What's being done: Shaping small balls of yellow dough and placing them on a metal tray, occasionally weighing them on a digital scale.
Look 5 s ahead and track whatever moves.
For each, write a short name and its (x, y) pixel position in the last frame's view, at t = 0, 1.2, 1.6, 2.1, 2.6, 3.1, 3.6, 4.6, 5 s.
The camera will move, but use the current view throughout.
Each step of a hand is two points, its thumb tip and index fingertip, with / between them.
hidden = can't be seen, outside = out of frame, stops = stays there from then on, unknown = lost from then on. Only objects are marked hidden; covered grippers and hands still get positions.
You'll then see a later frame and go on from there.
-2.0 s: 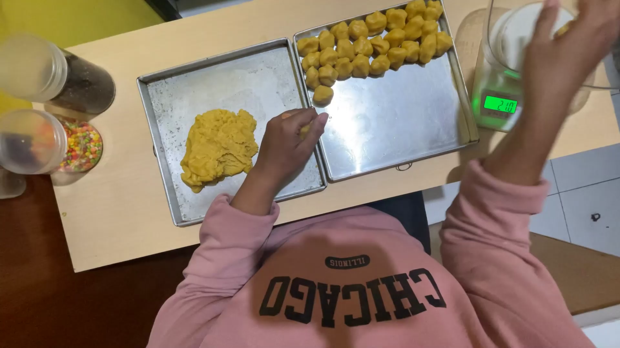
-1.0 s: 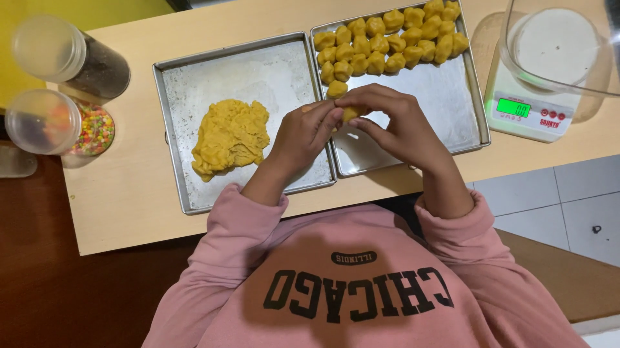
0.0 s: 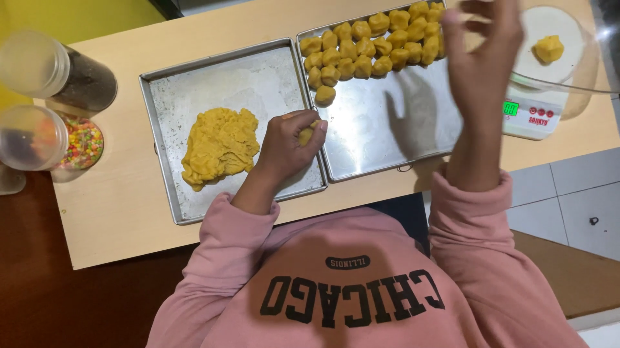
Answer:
small yellow dough ball: (548, 49) (548, 49) (548, 49) (548, 49) (545, 50) (545, 48) (545, 48) (482, 7) (353, 61)
lump of yellow dough: (306, 135) (312, 124) (313, 123) (312, 130) (307, 129) (301, 128) stops
left hand: (324, 123)/(313, 136) (311, 99)/(319, 115) (309, 95)/(321, 113) (311, 105)/(319, 123) (316, 113)/(321, 128) (317, 108)/(322, 123) (314, 110)/(321, 125) (319, 114)/(315, 128) (316, 110)/(311, 124)
right hand: (450, 11)/outside (311, 108)/(305, 97) (315, 96)/(310, 92) (471, 23)/(462, 17) (558, 43)/(554, 37) (326, 103)/(318, 90) (335, 81)/(327, 76) (479, 5)/outside (360, 54)/(344, 47)

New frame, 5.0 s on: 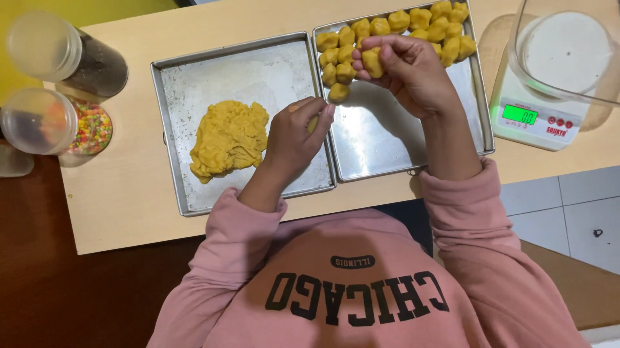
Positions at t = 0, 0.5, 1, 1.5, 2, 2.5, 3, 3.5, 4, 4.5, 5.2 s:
small yellow dough ball: (373, 62) (406, 49) (381, 54) (360, 86) hidden hidden hidden hidden hidden hidden (360, 84)
small yellow dough ball: hidden hidden hidden hidden hidden (349, 75) (341, 80) (342, 95) (343, 97) (352, 93) (393, 68)
lump of yellow dough: (312, 124) (315, 121) (314, 117) (317, 105) (327, 101) (327, 99) (320, 102) (318, 105) (314, 107) (322, 110) (319, 113)
left hand: (330, 109)/(323, 123) (332, 106)/(321, 126) (330, 105)/(327, 113) (326, 108)/(319, 98) (332, 111)/(326, 85) (333, 105)/(334, 95) (341, 108)/(335, 98) (328, 99)/(330, 105) (326, 96)/(331, 108) (325, 98)/(334, 112) (332, 104)/(332, 116)
right hand: (379, 53)/(363, 45) (409, 32)/(401, 22) (374, 57)/(368, 44) (348, 101)/(354, 72) (327, 106)/(321, 88) (355, 68)/(344, 62) (342, 85)/(337, 67) (331, 104)/(324, 89) (328, 114)/(325, 95) (334, 99)/(335, 91) (406, 38)/(394, 59)

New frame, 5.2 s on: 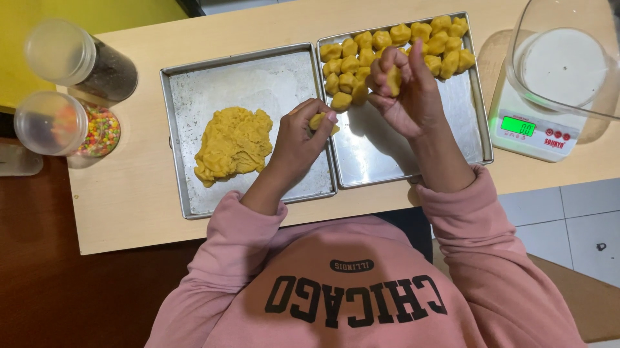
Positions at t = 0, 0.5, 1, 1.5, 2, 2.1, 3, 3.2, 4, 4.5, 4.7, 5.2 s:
small yellow dough ball: (392, 80) (399, 65) (444, 54) (509, 64) (583, 75) (583, 75) (575, 78) (573, 78) (376, 95) hidden hidden hidden
lump of yellow dough: (321, 122) (321, 123) (320, 126) (326, 128) (319, 121) (319, 121) (312, 122) (319, 127) (326, 118) (324, 106) (328, 102) (334, 99)
left hand: (333, 114)/(333, 125) (334, 117)/(335, 126) (333, 119)/(332, 130) (337, 121)/(339, 128) (330, 111)/(330, 125) (334, 112)/(330, 125) (321, 119)/(328, 122) (335, 121)/(332, 122) (343, 128)/(326, 110) (334, 119)/(321, 112) (331, 114)/(323, 114) (335, 111)/(327, 118)
right hand: (405, 52)/(393, 72) (407, 45)/(389, 46) (461, 42)/(448, 41) (583, 28)/(593, 22) (337, 86)/(326, 83) (341, 84)/(330, 80) (537, 23)/(548, 9) (560, 77)/(577, 61) (378, 96)/(374, 85) (324, 98)/(314, 84) (327, 100)/(317, 87) (330, 95)/(323, 90)

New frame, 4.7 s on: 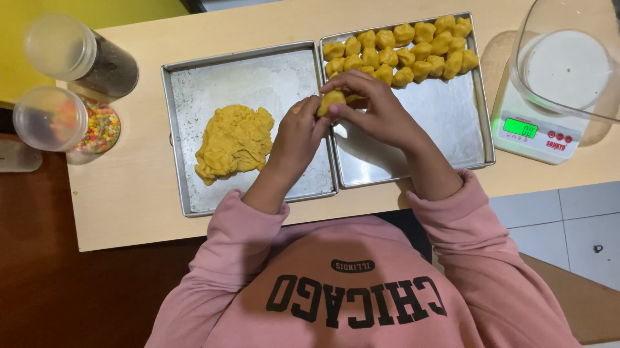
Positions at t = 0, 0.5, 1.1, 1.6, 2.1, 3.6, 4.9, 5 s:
lump of yellow dough: (331, 102) (337, 100) (368, 78) (382, 94) (394, 107) hidden (351, 73) (352, 76)
left hand: (334, 115)/(325, 114) (338, 112)/(330, 118) (325, 107)/(320, 121) (317, 106)/(320, 121) (323, 107)/(324, 125) (245, 146)/(241, 138) (306, 77)/(311, 72) (310, 78)/(314, 74)
right hand: (330, 100)/(320, 87) (333, 96)/(326, 90) (368, 71)/(351, 66) (354, 131)/(348, 125) (399, 83)/(383, 89) (274, 116)/(276, 124) (351, 59)/(342, 67) (352, 61)/(341, 70)

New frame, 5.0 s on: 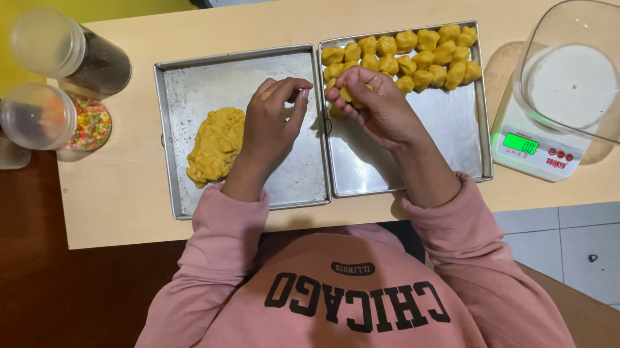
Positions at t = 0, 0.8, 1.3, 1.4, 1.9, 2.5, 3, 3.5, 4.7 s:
lump of yellow dough: (350, 90) (328, 103) (352, 94) (356, 93) (367, 99) (382, 106) (321, 99) (317, 103) (601, 62)
left hand: (306, 91)/(310, 87) (305, 116)/(328, 95) (302, 122)/(327, 103) (301, 119)/(326, 103) (305, 119)/(331, 108) (307, 120)/(332, 108) (319, 110)/(314, 104) (316, 107)/(312, 108) (313, 115)/(310, 130)
right hand: (350, 75)/(339, 83) (320, 96)/(318, 90) (342, 81)/(339, 81) (349, 77)/(342, 65) (390, 51)/(385, 103) (389, 54)/(374, 95) (314, 111)/(312, 74) (318, 110)/(310, 83) (617, 57)/(619, 48)

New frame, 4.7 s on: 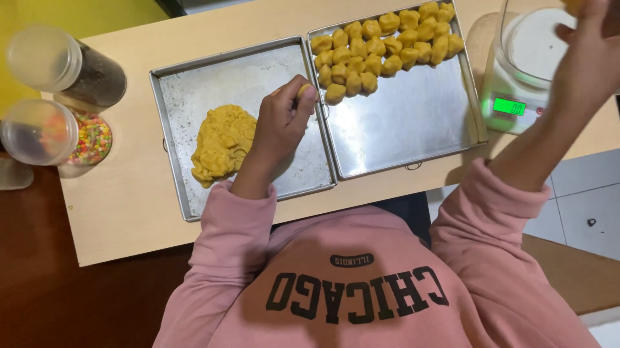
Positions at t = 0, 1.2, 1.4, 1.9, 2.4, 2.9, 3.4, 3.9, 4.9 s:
lump of yellow dough: (573, 6) (565, 42) (565, 42) (565, 42) (565, 42) (565, 42) (565, 42) (561, 44) (566, 38)
tiny scrap of yellow dough: (303, 91) (322, 95) (328, 100) (329, 100) (330, 100) (332, 99) (331, 102) (332, 103) (326, 99)
left hand: (312, 90)/(310, 108) (324, 96)/(326, 101) (332, 104)/(330, 107) (339, 109)/(337, 109) (334, 104)/(333, 113) (332, 103)/(334, 111) (331, 107)/(329, 112) (331, 108)/(328, 114) (332, 101)/(322, 115)
right hand: (586, 1)/outside (340, 104)/(335, 81) (337, 107)/(329, 93) (335, 113)/(329, 100) (336, 107)/(330, 98) (356, 91)/(355, 76) (588, 28)/(591, 28) (548, 47)/(571, 25) (358, 71)/(351, 65)

